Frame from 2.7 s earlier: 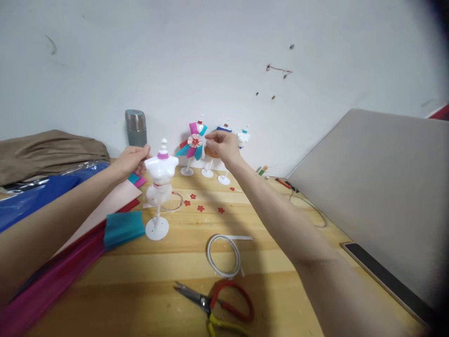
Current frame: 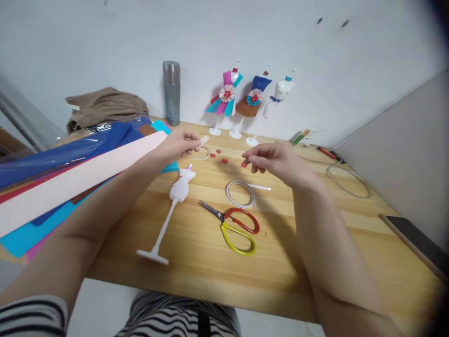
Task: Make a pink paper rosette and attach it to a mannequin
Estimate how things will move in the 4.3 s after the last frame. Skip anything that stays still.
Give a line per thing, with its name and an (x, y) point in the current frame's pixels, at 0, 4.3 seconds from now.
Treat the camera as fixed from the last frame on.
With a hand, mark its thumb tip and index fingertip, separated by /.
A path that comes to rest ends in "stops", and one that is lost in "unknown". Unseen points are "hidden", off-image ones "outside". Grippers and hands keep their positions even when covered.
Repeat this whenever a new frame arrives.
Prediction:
small turquoise paper piece: (170, 167) (215, 150)
small white tape strip: (202, 142) (200, 196)
left hand: (200, 145)/(198, 149) (210, 150)/(210, 148)
right hand: (244, 160)/(244, 160) (209, 159)/(217, 157)

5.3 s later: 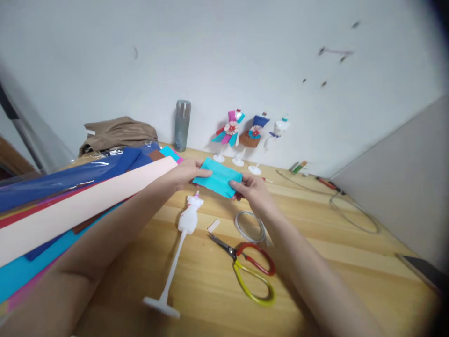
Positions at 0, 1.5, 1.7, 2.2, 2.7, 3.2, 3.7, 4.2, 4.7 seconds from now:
bare white mini mannequin: (187, 222) (187, 222) (193, 217) (211, 202) (226, 202) (225, 205) (226, 205) (225, 205) (220, 207)
small turquoise paper piece: (218, 177) (201, 204) (201, 202) (227, 175) (238, 172) (236, 175) (236, 174) (236, 174) (231, 176)
left hand: (217, 175)/(217, 173) (193, 199)/(195, 196) (196, 195)/(195, 192) (220, 163)/(218, 168) (235, 160)/(231, 158) (234, 162)/(227, 162) (237, 162)/(228, 163) (236, 163)/(231, 162) (235, 170)/(232, 165)
right hand: (227, 181)/(234, 188) (206, 207)/(212, 206) (206, 205)/(212, 204) (235, 179)/(236, 177) (248, 176)/(249, 172) (245, 179)/(244, 171) (246, 177)/(245, 176) (243, 179)/(242, 173) (233, 185)/(242, 182)

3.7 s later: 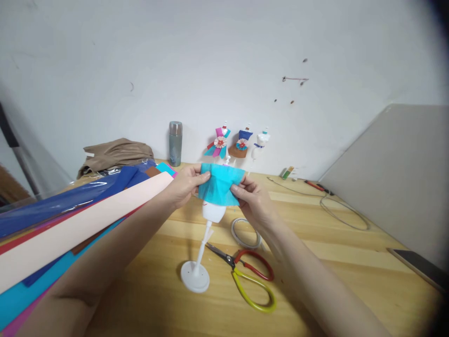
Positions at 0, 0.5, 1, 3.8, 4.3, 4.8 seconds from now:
bare white mini mannequin: (213, 212) (214, 212) (211, 216) (188, 220) (186, 218) (183, 224)
small turquoise paper piece: (221, 184) (222, 185) (219, 188) (167, 176) (158, 201) (158, 201)
left hand: (219, 174)/(215, 176) (220, 175)/(218, 174) (221, 181)/(220, 177) (170, 170)/(176, 167) (166, 189)/(162, 188) (160, 185)/(156, 180)
right hand: (230, 186)/(231, 185) (227, 188)/(228, 183) (220, 195)/(229, 191) (188, 235)/(198, 206) (188, 231)/(193, 208) (184, 238)/(189, 211)

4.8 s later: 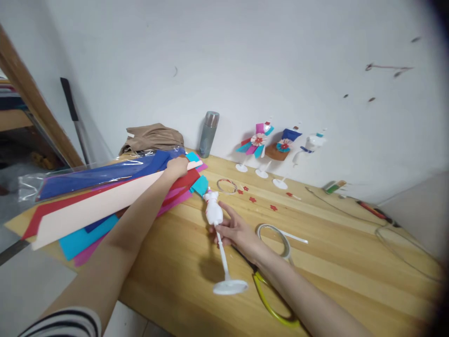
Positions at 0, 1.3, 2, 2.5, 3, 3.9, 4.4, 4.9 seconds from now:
bare white mini mannequin: (215, 215) (215, 215) (210, 221) (210, 220) (209, 221) (209, 224) (206, 223) (214, 213)
pale pink paper sheet: (105, 201) (118, 198) (106, 202) (117, 197) (117, 197) (117, 197) (119, 196) (113, 200)
left hand: (189, 172)/(186, 166) (178, 153)/(177, 154) (166, 151)/(166, 150) (164, 163)/(159, 157) (159, 149)/(159, 147) (185, 186)/(183, 179) (185, 189)/(188, 183) (182, 173)/(183, 174)
right hand: (213, 228)/(216, 203) (214, 227)/(215, 204) (215, 234)/(205, 223) (213, 234)/(205, 221) (213, 236)/(205, 221) (212, 240)/(203, 224) (209, 235)/(204, 216) (217, 228)/(211, 217)

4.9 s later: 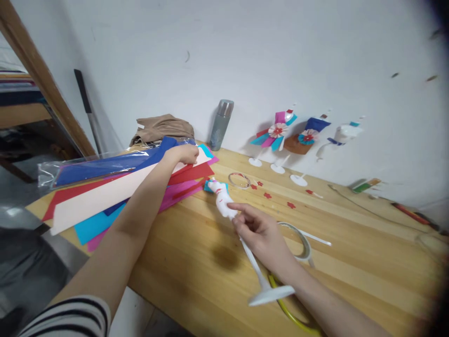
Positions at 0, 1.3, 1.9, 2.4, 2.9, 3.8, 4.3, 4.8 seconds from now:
bare white mini mannequin: (227, 206) (223, 217) stops
magenta paper sheet: (174, 196) (174, 196) (174, 196) (177, 189) (165, 164) (161, 164) (163, 176) (165, 174)
pale pink paper sheet: (123, 189) (132, 184) (123, 180) (129, 178) (98, 195) (73, 216) stops
long turquoise paper sheet: (95, 226) (95, 226) (95, 226) (95, 226) (85, 209) (204, 157) stops
red paper sheet: (70, 195) (82, 192) (71, 198) (69, 199) (69, 202) stops
left hand: (192, 164)/(192, 166) (185, 174)/(189, 171) (184, 163)/(180, 160) (194, 180)/(193, 179) (180, 138)/(177, 141) (193, 126)/(192, 133) (174, 152)/(167, 148) (176, 146)/(175, 145)
right hand: (230, 222)/(223, 210) (226, 234)/(218, 230) (225, 233)/(217, 226) (228, 237)/(224, 239) (227, 238)/(223, 240) (225, 239)/(220, 242) stops

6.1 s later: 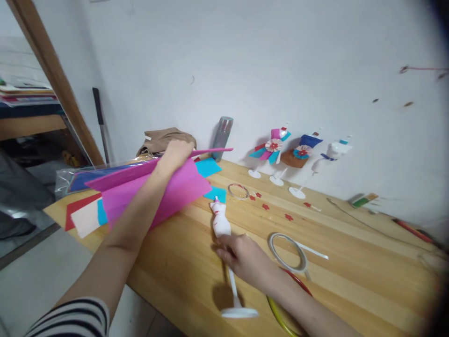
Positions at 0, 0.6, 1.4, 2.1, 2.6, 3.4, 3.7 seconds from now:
bare white mini mannequin: (222, 227) (221, 228) (223, 228) (246, 293) stops
magenta paper sheet: (165, 187) (173, 181) (185, 171) (205, 205) (205, 214) (248, 224) (242, 217)
right hand: (221, 250)/(217, 254) (224, 251)/(216, 258) (225, 241)/(217, 228) (232, 226)/(237, 233) (238, 222)/(248, 227) (307, 215)/(307, 219) (309, 253)/(310, 259)

